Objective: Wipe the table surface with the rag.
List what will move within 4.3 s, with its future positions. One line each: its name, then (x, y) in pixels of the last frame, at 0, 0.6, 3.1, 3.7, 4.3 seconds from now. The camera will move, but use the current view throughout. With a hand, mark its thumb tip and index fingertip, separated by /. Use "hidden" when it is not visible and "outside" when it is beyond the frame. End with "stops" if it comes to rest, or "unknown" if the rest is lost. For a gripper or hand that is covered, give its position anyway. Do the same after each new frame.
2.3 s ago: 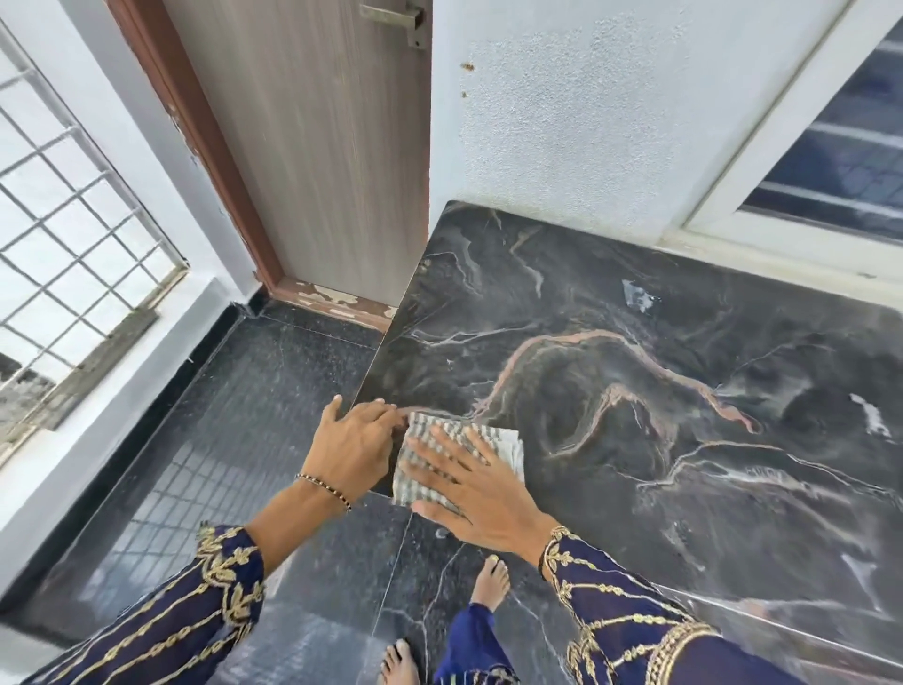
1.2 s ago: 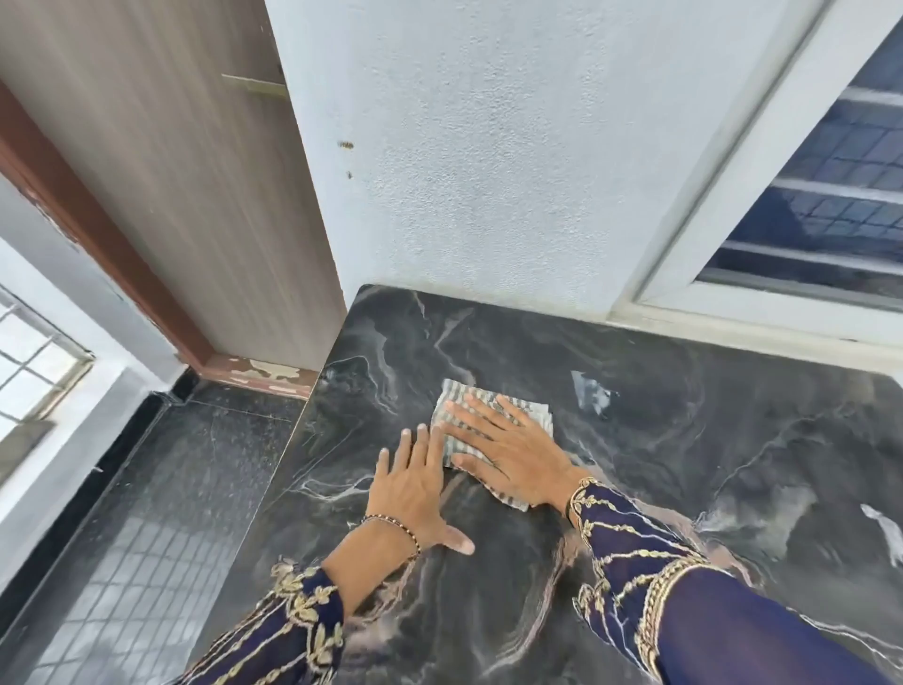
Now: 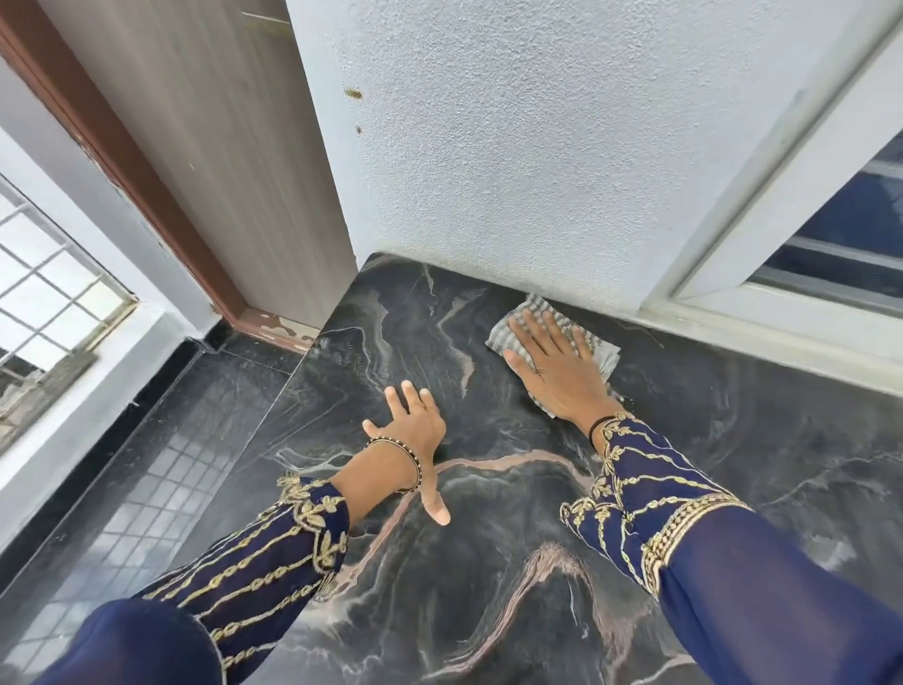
striped grey and white rag: (553, 350) (501, 553) (701, 373) (686, 511) outside
left hand: (441, 523)/(420, 387) (414, 615)/(416, 520) (556, 553)/(502, 441) (569, 563)/(522, 484) outside
right hand: (512, 354)/(516, 317) (452, 581)/(450, 523) (659, 371)/(662, 335) (644, 525)/(634, 465) outside

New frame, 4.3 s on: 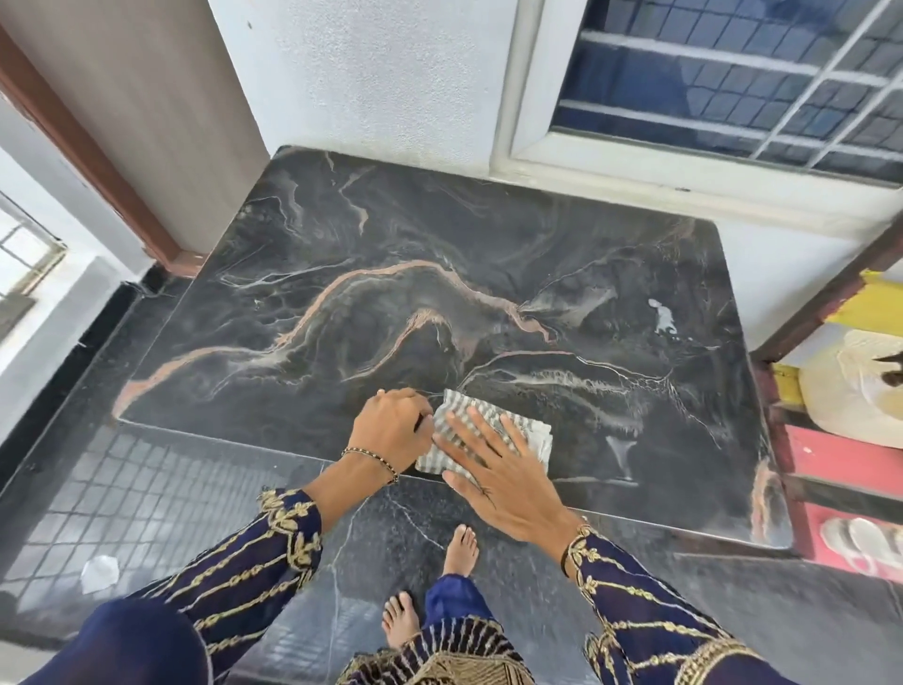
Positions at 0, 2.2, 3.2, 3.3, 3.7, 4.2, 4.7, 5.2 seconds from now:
striped grey and white rag: (487, 439) (613, 227) (591, 458) (605, 473) (636, 452) (645, 318) (637, 231) (681, 230)
left hand: (424, 411)/(428, 414) (516, 298)/(498, 255) (518, 448)/(524, 431) (530, 451)/(535, 435) (585, 433)/(582, 426) (633, 342)/(609, 298) (622, 322)/(576, 257) (621, 324)/(573, 258)
right hand: (452, 473)/(442, 429) (585, 227)/(585, 206) (561, 487)/(545, 446) (577, 502)/(560, 459) (608, 477)/(590, 437) (619, 332)/(605, 304) (618, 237)/(606, 216) (659, 232)/(653, 211)

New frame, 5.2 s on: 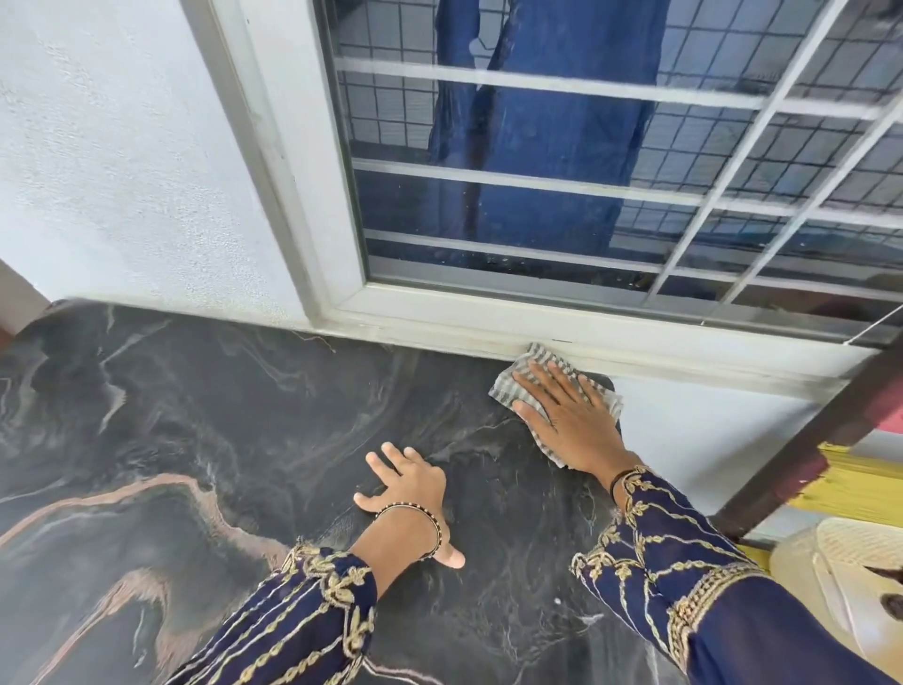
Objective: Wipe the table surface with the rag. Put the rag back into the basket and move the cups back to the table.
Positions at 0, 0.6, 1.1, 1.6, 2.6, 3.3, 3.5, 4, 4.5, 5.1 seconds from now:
striped grey and white rag: (555, 398) (575, 430) (567, 603) outside outside outside outside outside (895, 612) (896, 616)
left hand: (458, 565)/(403, 448) (454, 562)/(407, 445) (439, 607)/(442, 573) outside outside outside outside outside outside outside
right hand: (523, 404)/(520, 369) (544, 449)/(547, 408) (527, 682)/(519, 602) outside outside outside outside outside outside outside

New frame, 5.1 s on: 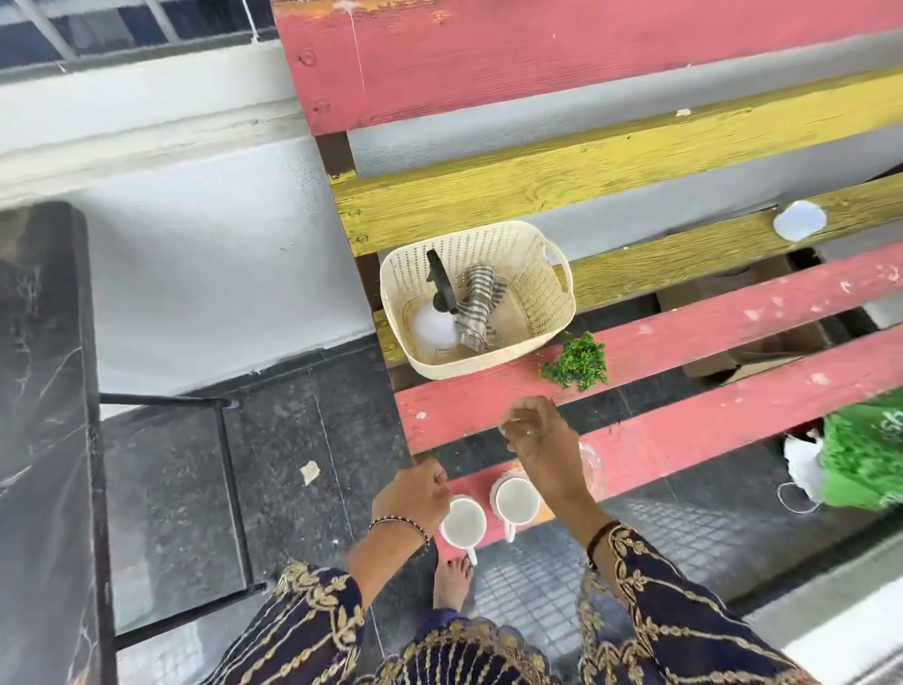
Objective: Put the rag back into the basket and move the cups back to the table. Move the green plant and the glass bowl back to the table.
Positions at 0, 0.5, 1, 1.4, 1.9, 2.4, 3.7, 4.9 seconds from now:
white cup: (461, 523) (466, 526) (337, 498) outside outside outside hidden hidden
white cup: (515, 500) (510, 505) (404, 473) outside outside outside hidden hidden
small green potted plant: (576, 363) (576, 363) (576, 363) (576, 363) (576, 363) (576, 363) (576, 363) (478, 422)
small clear glass bowl: (587, 468) (587, 468) (587, 468) (587, 468) hidden hidden (565, 471) (499, 471)
left hand: (443, 483)/(445, 481) (451, 520)/(443, 498) (307, 492)/(314, 469) outside outside outside (458, 470)/(460, 444) (446, 442)/(463, 413)
right hand: (503, 426)/(510, 413) (497, 525)/(503, 473) (385, 502)/(393, 440) outside outside outside (501, 494)/(521, 462) (460, 548)/(467, 450)

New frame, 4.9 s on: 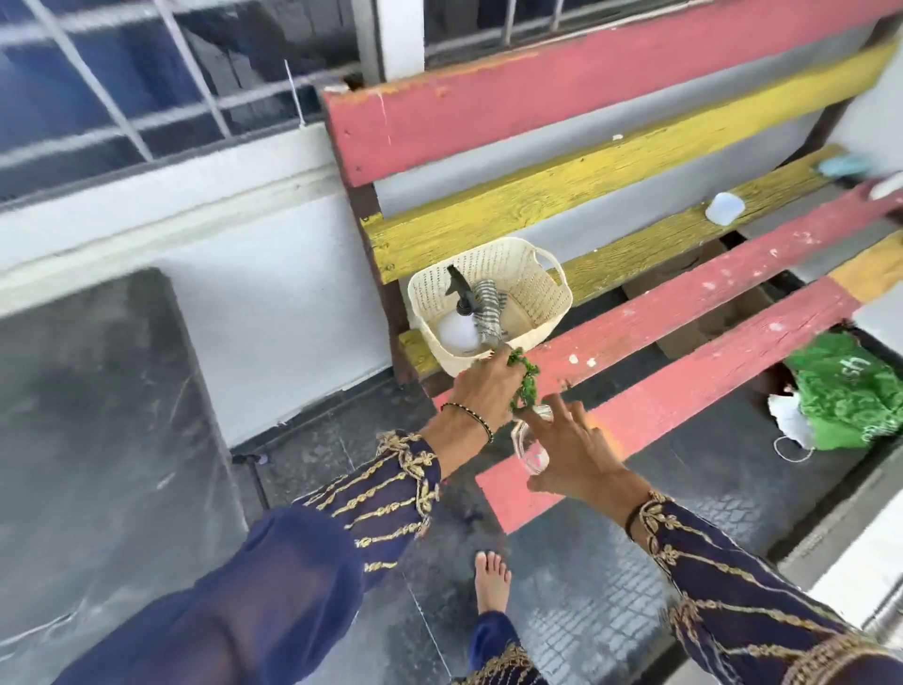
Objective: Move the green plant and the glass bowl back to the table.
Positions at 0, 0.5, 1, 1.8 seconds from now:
small green potted plant: (521, 380) (0, 405) outside outside
small clear glass bowl: (536, 441) (202, 465) outside outside
left hand: (501, 395)/(509, 370) outside outside outside
right hand: (528, 488)/(514, 409) (135, 594)/(98, 459) outside outside

